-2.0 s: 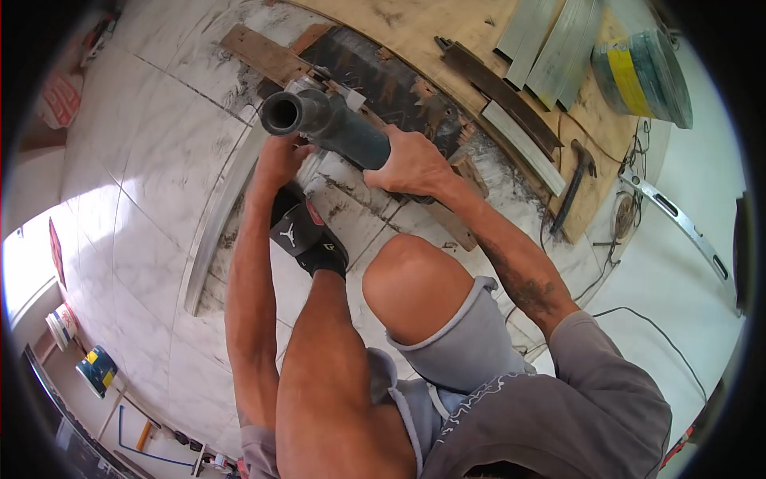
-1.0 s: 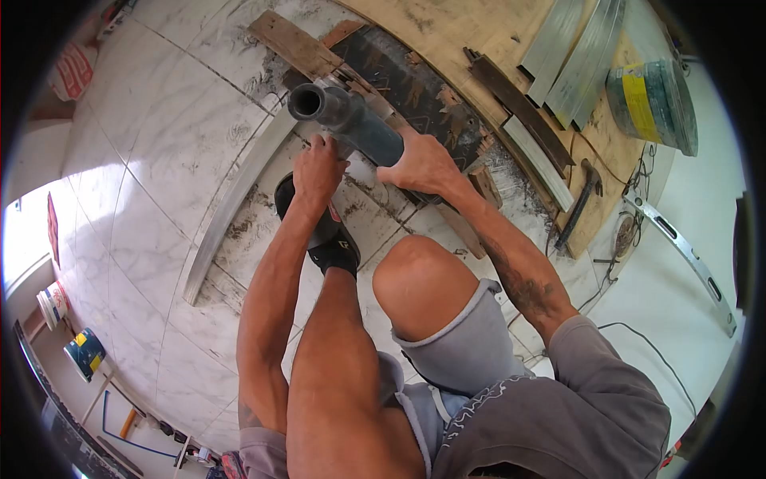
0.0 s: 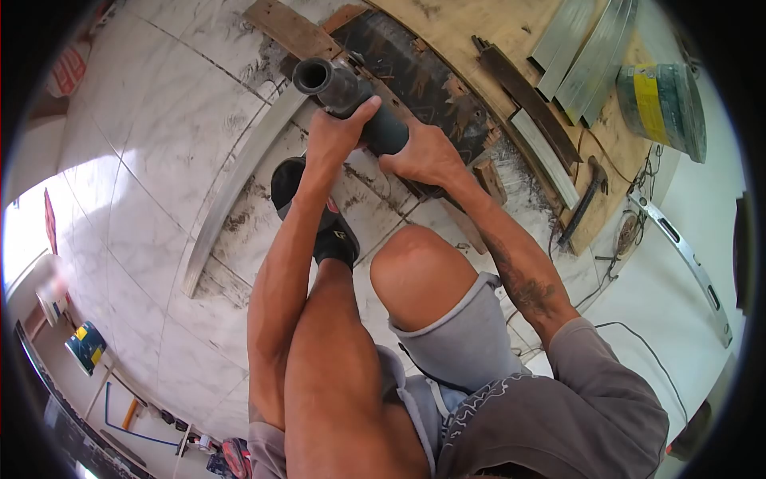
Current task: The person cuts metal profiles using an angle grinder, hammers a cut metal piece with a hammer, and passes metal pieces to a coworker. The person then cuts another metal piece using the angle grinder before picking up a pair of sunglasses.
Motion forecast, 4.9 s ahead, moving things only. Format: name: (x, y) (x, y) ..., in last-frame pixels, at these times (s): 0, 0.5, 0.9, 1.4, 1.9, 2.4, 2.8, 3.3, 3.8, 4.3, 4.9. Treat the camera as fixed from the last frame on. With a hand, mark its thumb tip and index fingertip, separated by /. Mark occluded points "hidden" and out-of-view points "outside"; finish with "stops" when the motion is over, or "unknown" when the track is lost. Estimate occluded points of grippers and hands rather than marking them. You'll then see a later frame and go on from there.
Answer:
angle grinder: (376, 122) (374, 123) (375, 123) (377, 125) (378, 125) (380, 127) (381, 128) (382, 130) (385, 132) stops

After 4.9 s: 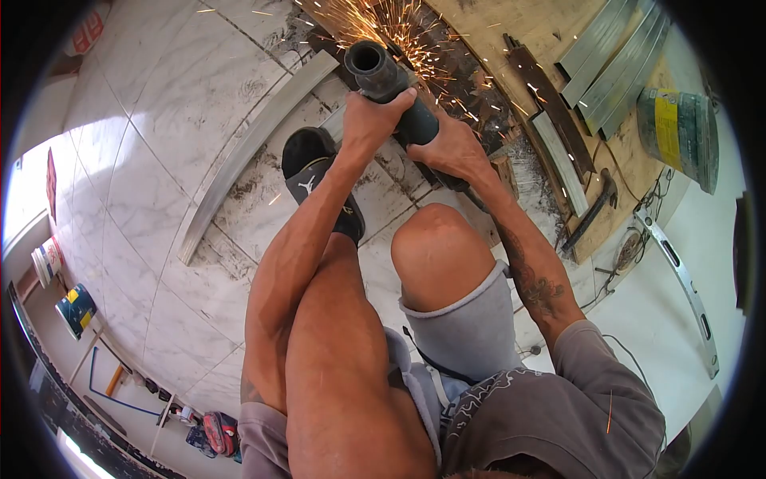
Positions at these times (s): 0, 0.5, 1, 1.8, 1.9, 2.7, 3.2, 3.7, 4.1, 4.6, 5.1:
angle grinder: (413, 117) (415, 121) (416, 121) (419, 125) (419, 125) (420, 126) (422, 128) (423, 128) (424, 130) stops
left hand: (413, 95)/(397, 95) (415, 98)/(392, 97) (414, 98)/(394, 97) (417, 103)/(381, 101) (418, 102)/(380, 101) (420, 104)/(379, 105) (421, 107)/(380, 107) (423, 107)/(382, 107) (424, 109)/(381, 109) (425, 111)/(383, 110) (428, 113)/(387, 112)
right hand: (414, 153)/(428, 127) (418, 156)/(432, 128) (415, 157)/(431, 130) (420, 159)/(434, 133) (420, 159)/(436, 136) (423, 162)/(436, 139) (422, 165)/(437, 138) (422, 165)/(435, 137) (424, 166)/(438, 142) (426, 166)/(440, 133) (430, 169)/(440, 142)

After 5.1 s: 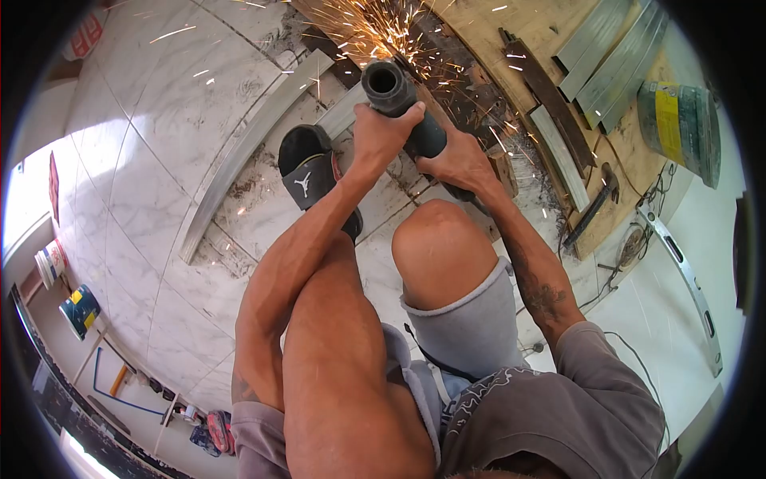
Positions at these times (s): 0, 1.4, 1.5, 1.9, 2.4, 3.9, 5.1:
angle grinder: (423, 129) (390, 101) (389, 100) (392, 96) (399, 106) (404, 113) (407, 115)
left hand: (421, 109)/(381, 109) (346, 120)/(339, 111) (354, 114)/(337, 112) (388, 102)/(369, 102) (402, 86)/(393, 91) (408, 92)/(399, 96) (411, 95)/(399, 98)
right hand: (425, 164)/(435, 137) (408, 150)/(430, 123) (407, 148)/(428, 122) (404, 146)/(424, 118) (408, 149)/(424, 123) (409, 153)/(427, 128) (411, 156)/(425, 135)

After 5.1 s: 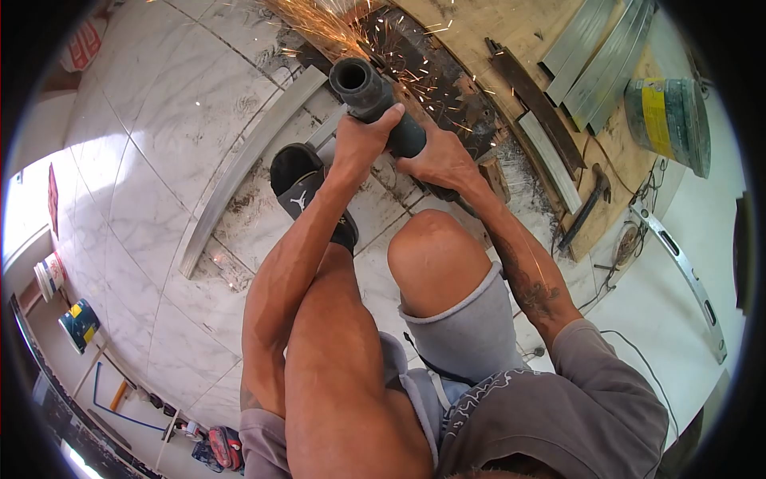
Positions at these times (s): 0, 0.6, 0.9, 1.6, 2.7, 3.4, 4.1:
angle grinder: (399, 127) (392, 107) (398, 94) (411, 82) (504, 107) (511, 111) (510, 116)
short rectangular metal tube: (324, 133) (324, 133) (324, 133) (324, 133) (350, 109) (334, 114) (352, 119)
left hand: (402, 108)/(391, 111) (408, 105)/(373, 97) (430, 111)/(370, 89) (444, 103)/(386, 90) (330, 139)/(321, 128) (316, 131)/(314, 113) (330, 151)/(331, 125)
right hand: (403, 166)/(417, 146) (401, 151)/(421, 127) (407, 130)/(430, 116) (409, 125)/(438, 115) (502, 146)/(523, 130) (503, 149)/(529, 133) (504, 151)/(532, 136)

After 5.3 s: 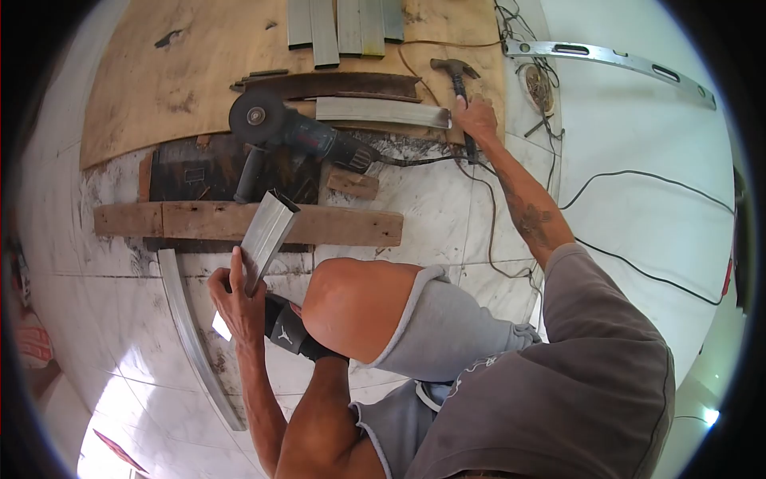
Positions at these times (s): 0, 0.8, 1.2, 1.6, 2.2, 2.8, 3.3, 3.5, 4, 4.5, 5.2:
short rectangular metal tube: (257, 249) (271, 231) (303, 212) (307, 212) (311, 218) (301, 236) hidden hidden hidden hidden hidden
claw hammer with black handle: (462, 105) (530, 76) (409, 144) (410, 143) (463, 106) (465, 89) (444, 102) stops
left hand: (255, 286)/(237, 250) (263, 267)/(244, 223) (294, 255)/(274, 206) (297, 252)/(279, 204) (309, 248)/(295, 215) (307, 259)/(299, 251) outside unknown
right hand: (453, 102)/(468, 105) (518, 79)/(523, 83) (440, 181)/(445, 160) (448, 182)/(453, 163) (465, 123)/(477, 113) (454, 86)/(456, 83) unknown

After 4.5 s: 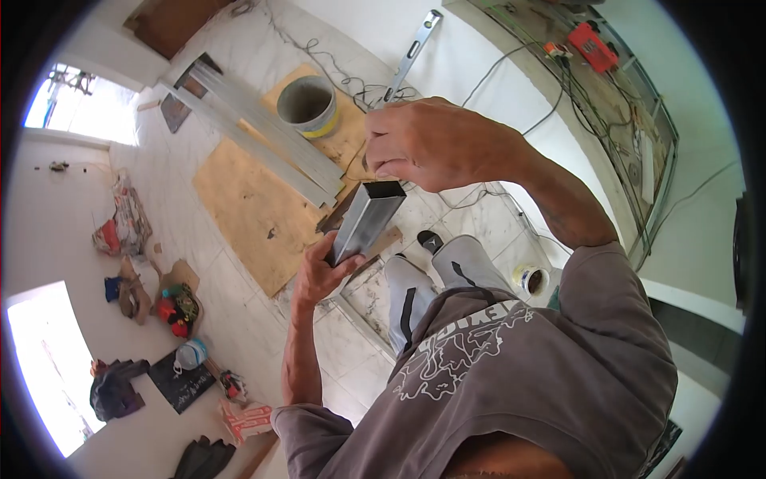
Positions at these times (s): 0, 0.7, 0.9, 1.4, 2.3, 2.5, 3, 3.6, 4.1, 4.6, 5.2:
short rectangular metal tube: (363, 225) (384, 239) (387, 240) (391, 251) (369, 253) (390, 239) (493, 166) (593, 122) (610, 99) (623, 71) (620, 52)
left hand: (363, 258)/(349, 244) (376, 275)/(359, 258) (379, 278)/(363, 260) (376, 282)/(366, 264) (374, 270)/(369, 256) (392, 252)/(391, 241) (492, 158)/(488, 157) (602, 125)/(591, 110) (619, 104)/(609, 86) (629, 75)/(619, 66) (629, 53)/(621, 47)
right hand: (387, 172)/(391, 167) (442, 225)/(426, 211) (441, 222)/(440, 213) (447, 175)/(444, 159) (456, 188)/(452, 189) (481, 212)/(476, 213) (554, 220)/(550, 222) (589, 275)/(586, 282) (562, 305)/(557, 308) (564, 288)/(559, 291) (559, 288)/(557, 294)

